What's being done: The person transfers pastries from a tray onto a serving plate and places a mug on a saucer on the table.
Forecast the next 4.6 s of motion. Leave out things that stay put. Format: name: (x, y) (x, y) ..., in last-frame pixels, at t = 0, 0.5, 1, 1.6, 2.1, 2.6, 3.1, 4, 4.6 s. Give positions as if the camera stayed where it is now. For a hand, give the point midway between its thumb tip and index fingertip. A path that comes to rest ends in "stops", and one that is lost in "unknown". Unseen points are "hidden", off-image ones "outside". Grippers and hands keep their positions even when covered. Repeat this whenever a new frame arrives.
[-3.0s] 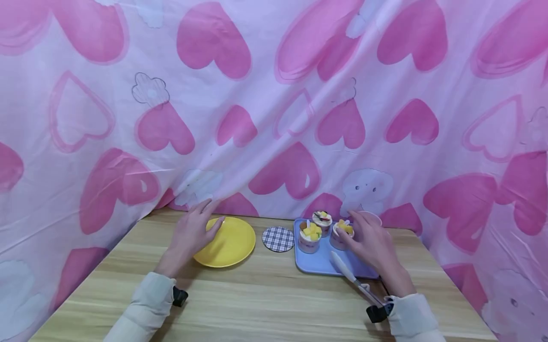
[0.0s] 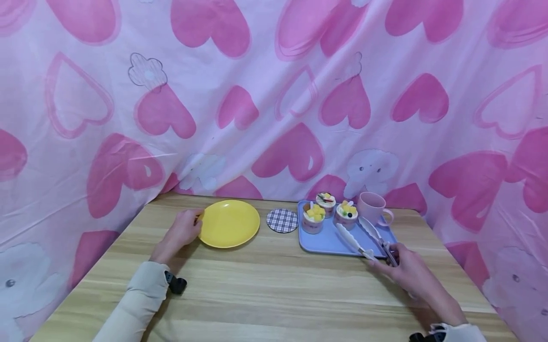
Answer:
white-tipped metal tongs: (374, 251) (373, 244) (369, 239) (368, 236) (369, 233) (372, 227) (372, 219) (348, 208) (331, 204)
cup cake with blueberry and yellow fruit: (346, 215) (346, 215) (346, 215) (346, 214) (346, 212) (349, 203) (347, 194) (323, 183) (307, 182)
right hand: (383, 256) (382, 250) (380, 247) (378, 246) (379, 245) (383, 238) (382, 229) (357, 217) (340, 216)

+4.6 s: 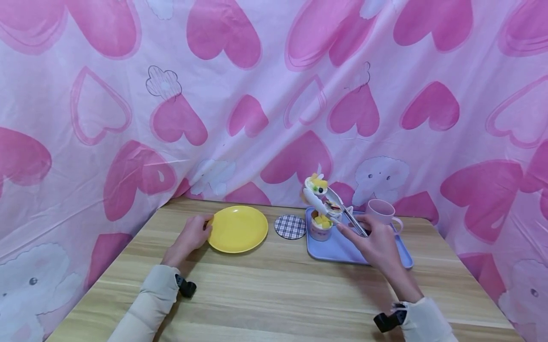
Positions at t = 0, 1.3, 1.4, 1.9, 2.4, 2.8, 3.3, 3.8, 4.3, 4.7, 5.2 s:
white-tipped metal tongs: (338, 212) (312, 216) (311, 216) (302, 218) (293, 223) (287, 225) (276, 226) (271, 227) (266, 226) (262, 225) (261, 226)
cup cake with blueberry and yellow fruit: (315, 189) (289, 196) (289, 196) (279, 199) (270, 204) (264, 207) (255, 210) (249, 211) (246, 211) (243, 211) (242, 212)
right hand: (348, 223) (320, 227) (318, 227) (309, 229) (299, 231) (294, 234) (283, 235) (276, 236) (271, 234) (268, 232) (266, 233)

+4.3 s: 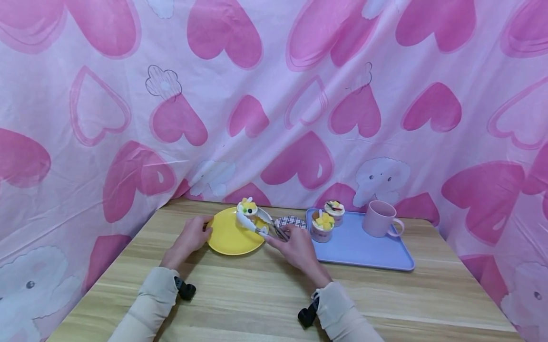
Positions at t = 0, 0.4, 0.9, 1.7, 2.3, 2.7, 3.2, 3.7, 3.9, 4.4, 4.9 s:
white-tipped metal tongs: (266, 227) (262, 227) (262, 227) (268, 231) (280, 236) (287, 239) (297, 245) (313, 244) (319, 242) (335, 238) (345, 236)
right hand: (272, 236) (269, 234) (266, 235) (274, 238) (286, 240) (292, 243) (302, 248) (317, 249) (325, 246) (339, 242) (349, 243)

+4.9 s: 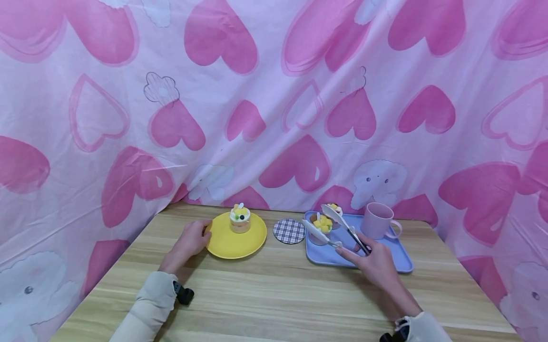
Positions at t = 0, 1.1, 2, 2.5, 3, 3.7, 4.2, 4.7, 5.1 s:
white-tipped metal tongs: (342, 238) (344, 242) (343, 246) (343, 246) (343, 245) (338, 243) (328, 243) (317, 242) (307, 242)
cup cake with mango and brown biscuit: (320, 229) (320, 229) (321, 229) (321, 229) (320, 227) (316, 225) (306, 227) (295, 226) (286, 226)
right hand: (347, 245) (350, 247) (350, 252) (350, 251) (349, 249) (344, 247) (334, 247) (323, 246) (313, 245)

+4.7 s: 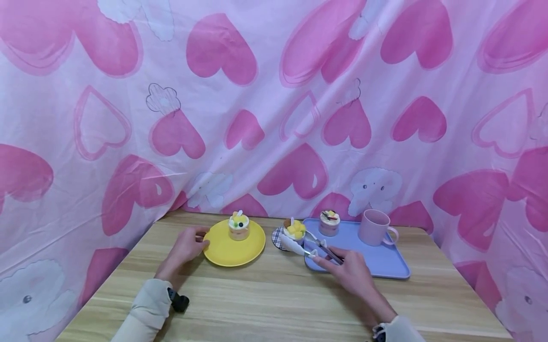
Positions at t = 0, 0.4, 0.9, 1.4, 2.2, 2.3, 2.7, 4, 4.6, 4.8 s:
white-tipped metal tongs: (315, 249) (305, 249) (295, 248) (289, 246) (276, 245) (276, 246) (269, 249) (274, 255) (265, 258) (262, 258)
cup cake with mango and brown biscuit: (294, 233) (285, 233) (275, 233) (270, 232) (259, 231) (257, 232) (250, 236) (245, 240) (236, 241) (232, 242)
right hand: (321, 253) (311, 252) (300, 251) (294, 250) (282, 249) (280, 251) (273, 254) (280, 260) (268, 263) (266, 262)

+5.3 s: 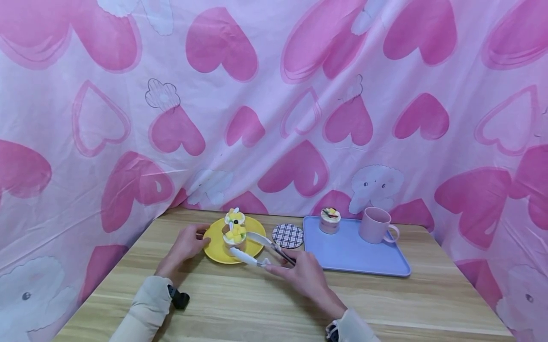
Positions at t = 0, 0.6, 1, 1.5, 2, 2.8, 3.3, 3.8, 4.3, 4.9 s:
white-tipped metal tongs: (268, 256) (286, 255) (297, 253) (308, 246) (322, 238) (337, 235) (347, 232) (350, 236) (348, 239) (347, 239)
right hand: (272, 263) (289, 262) (302, 256) (314, 249) (328, 243) (342, 240) (350, 239) (355, 242) (355, 246) (354, 246)

